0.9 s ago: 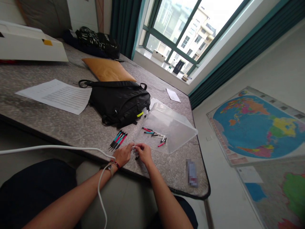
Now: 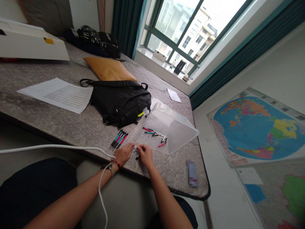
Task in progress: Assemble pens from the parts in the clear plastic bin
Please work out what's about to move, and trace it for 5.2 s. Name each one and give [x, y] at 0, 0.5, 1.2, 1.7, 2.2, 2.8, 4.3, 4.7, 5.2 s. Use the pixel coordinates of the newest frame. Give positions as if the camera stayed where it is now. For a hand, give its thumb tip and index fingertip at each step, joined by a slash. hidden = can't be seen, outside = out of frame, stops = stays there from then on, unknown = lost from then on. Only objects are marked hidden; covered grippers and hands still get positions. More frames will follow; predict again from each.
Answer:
white pen barrel: [135, 148] [136, 149] [138, 154] [137, 153] [136, 155] [138, 154] stops
right hand: [138, 147]/[137, 148] [138, 145]/[137, 152] [140, 146]/[138, 145] [138, 147]/[136, 145] [136, 148]/[134, 147] [141, 146]/[140, 146] [138, 147]/[135, 146] [141, 146]/[140, 145] [161, 157]/[159, 156]

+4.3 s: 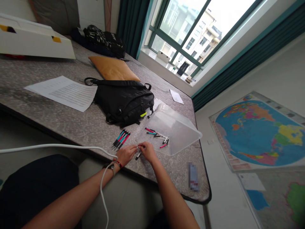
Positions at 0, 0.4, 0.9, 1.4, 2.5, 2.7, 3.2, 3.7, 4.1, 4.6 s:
white pen barrel: [139, 155] [140, 154] [140, 153] [140, 153] hidden hidden [138, 149] [141, 150] [135, 146] [134, 146]
left hand: [137, 151]/[139, 150] [138, 150]/[137, 150] [139, 151]/[136, 151] [145, 155]/[143, 154] [144, 153]/[144, 150] [144, 153]/[144, 150] [144, 152]/[144, 149] [144, 155]/[147, 150] [139, 149]/[138, 149] [139, 150]/[136, 147]
right hand: [140, 147]/[137, 147] [144, 147]/[142, 146] [163, 159]/[161, 157] [163, 159]/[161, 158] [151, 150]/[149, 151] [148, 152]/[147, 153] [157, 161]/[156, 162] [161, 164]/[159, 165] stops

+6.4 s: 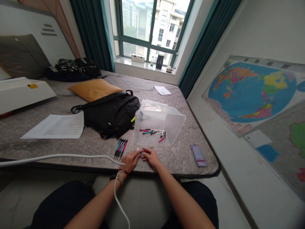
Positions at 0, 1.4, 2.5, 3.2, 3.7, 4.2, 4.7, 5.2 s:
right hand: [142, 153]/[141, 150] [160, 131]/[160, 131] [159, 131]/[159, 131] [157, 130]/[158, 130] [139, 151]/[140, 151] [139, 151]/[140, 151] [158, 135]/[156, 135] [157, 133]/[156, 132]

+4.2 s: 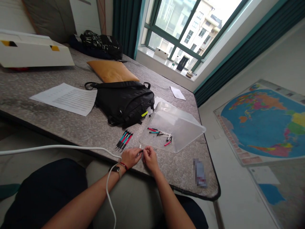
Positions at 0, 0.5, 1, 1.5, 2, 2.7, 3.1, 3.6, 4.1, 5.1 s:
right hand: [144, 150]/[144, 151] [165, 139]/[163, 138] [164, 136]/[163, 135] [164, 137]/[163, 138] [157, 142]/[158, 141] [151, 150]/[148, 150] [149, 148]/[146, 149] [151, 149]/[150, 145] [145, 144]/[143, 146] [143, 152]/[142, 151]

